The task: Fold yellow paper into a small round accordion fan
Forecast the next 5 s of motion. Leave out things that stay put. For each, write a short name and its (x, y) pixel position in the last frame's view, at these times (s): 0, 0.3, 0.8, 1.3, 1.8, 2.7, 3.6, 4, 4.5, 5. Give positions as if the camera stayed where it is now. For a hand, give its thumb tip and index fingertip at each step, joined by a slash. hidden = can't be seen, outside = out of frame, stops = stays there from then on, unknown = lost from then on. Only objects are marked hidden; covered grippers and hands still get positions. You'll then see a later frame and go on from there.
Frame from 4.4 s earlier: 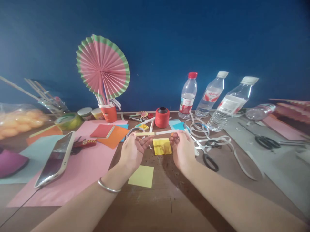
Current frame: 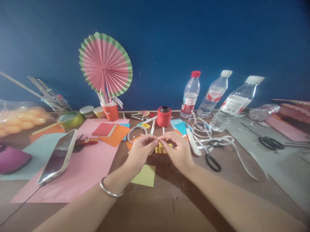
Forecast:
narrow pale yellow paper strip: (158, 139) (158, 140) (156, 146) (155, 143) (150, 145) (151, 143) (153, 142) (148, 135) (155, 138) (172, 126)
left hand: (159, 141)/(158, 142) (159, 141)/(159, 142) (152, 135)/(159, 139) (157, 139)/(157, 141) (151, 134)/(149, 139) (149, 133)/(150, 140) (151, 133)/(152, 139) (144, 129)/(148, 132) (156, 140)/(152, 133) (156, 146)/(157, 144)
right hand: (163, 141)/(159, 140) (164, 141)/(158, 140) (165, 143)/(157, 140) (166, 141)/(159, 136) (158, 151)/(151, 149) (155, 153)/(152, 152) (156, 151)/(160, 140) (164, 140)/(162, 138) (158, 143)/(157, 145) (172, 131)/(169, 127)

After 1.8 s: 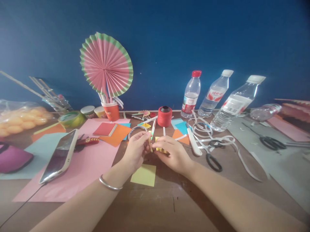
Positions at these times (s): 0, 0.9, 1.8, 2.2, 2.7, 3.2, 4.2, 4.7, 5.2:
yellow pleated paper: (161, 148) (161, 148) (161, 148) (161, 148) (161, 148) (161, 148) (164, 138) (160, 139) (157, 133)
narrow pale yellow paper strip: (151, 145) (151, 142) (153, 142) (149, 135) (155, 138) (173, 126) (175, 122) (176, 122) (174, 126)
left hand: (151, 133)/(150, 139) (150, 133)/(151, 140) (151, 133)/(153, 139) (145, 129)/(148, 132) (157, 139)/(153, 132) (157, 145)/(158, 144) (159, 151)/(161, 154) (147, 133)/(148, 129) (149, 135)/(148, 136)
right hand: (159, 151)/(152, 149) (156, 153)/(153, 152) (157, 150)/(161, 140) (165, 139)/(163, 138) (159, 143)/(157, 145) (172, 130)/(170, 127) (173, 137)/(175, 117) (168, 136)/(177, 118) (166, 136)/(175, 123)

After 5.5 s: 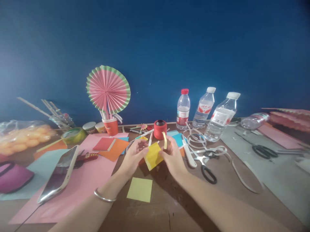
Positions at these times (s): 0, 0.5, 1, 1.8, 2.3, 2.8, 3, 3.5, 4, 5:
yellow pleated paper: (154, 156) (150, 160) (151, 168) stops
narrow pale yellow paper strip: (165, 140) (155, 145) (153, 155) (155, 154) hidden hidden hidden hidden hidden hidden
left hand: (148, 149)/(148, 143) (147, 149)/(148, 148) (152, 153)/(152, 149) stops
right hand: (161, 152)/(164, 137) (159, 151)/(158, 148) (155, 153)/(157, 158) (156, 154)/(158, 159) stops

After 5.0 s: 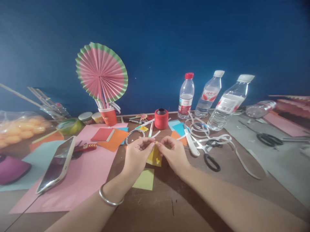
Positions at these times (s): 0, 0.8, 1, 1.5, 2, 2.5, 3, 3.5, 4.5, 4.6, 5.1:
yellow pleated paper: (155, 156) (155, 156) (155, 156) (155, 156) (150, 149) (151, 149) (152, 149) stops
left hand: (154, 144)/(154, 141) (154, 143)/(153, 140) (154, 143)/(153, 140) (153, 142)/(151, 140) (143, 138)/(142, 135) (142, 137)/(141, 136) (147, 139)/(144, 136) (147, 140)/(144, 139) (149, 139)/(150, 142) (148, 140)/(149, 143) (149, 140)/(152, 141)
right hand: (158, 143)/(162, 148) (159, 144)/(162, 148) (159, 144)/(162, 149) (157, 146)/(158, 148) (159, 140)/(160, 143) (161, 140)/(163, 144) (162, 140)/(162, 142) (162, 141)/(164, 144) stops

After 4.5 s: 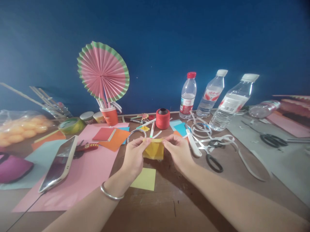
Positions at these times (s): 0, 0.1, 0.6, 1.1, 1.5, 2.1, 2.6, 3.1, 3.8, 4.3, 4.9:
yellow pleated paper: (154, 150) (154, 150) (154, 151) (154, 151) (154, 152) (156, 154) (157, 155) (157, 157) (156, 158) (162, 158) (160, 153)
narrow pale yellow paper strip: (155, 140) (156, 140) (156, 141) (156, 142) (156, 142) (156, 143) (157, 143) (157, 144) (156, 145) (160, 145) (158, 141)
left hand: (150, 139)/(152, 142) (150, 140)/(151, 143) (150, 140)/(154, 141) (151, 140)/(155, 141) (151, 140)/(156, 141) (156, 145)/(155, 148) (155, 144)/(155, 149) (155, 145)/(154, 150) (154, 144)/(151, 152) (158, 146)/(156, 152) (155, 143)/(153, 147)
right hand: (164, 141)/(164, 144) (163, 142)/(164, 144) (164, 141)/(166, 144) (165, 142)/(166, 144) (165, 142)/(166, 145) (162, 143)/(163, 145) (164, 139)/(164, 143) (156, 147)/(158, 148) (159, 143)/(159, 147) (164, 140)/(166, 148) (165, 137)/(163, 144)

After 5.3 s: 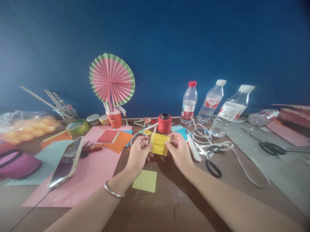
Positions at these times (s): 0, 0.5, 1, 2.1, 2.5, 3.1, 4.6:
yellow pleated paper: (159, 144) (158, 152) (159, 151) (158, 150) (158, 149) (158, 148) (159, 145)
right hand: (167, 142)/(169, 137) (167, 142)/(166, 143) (166, 144)/(163, 142) stops

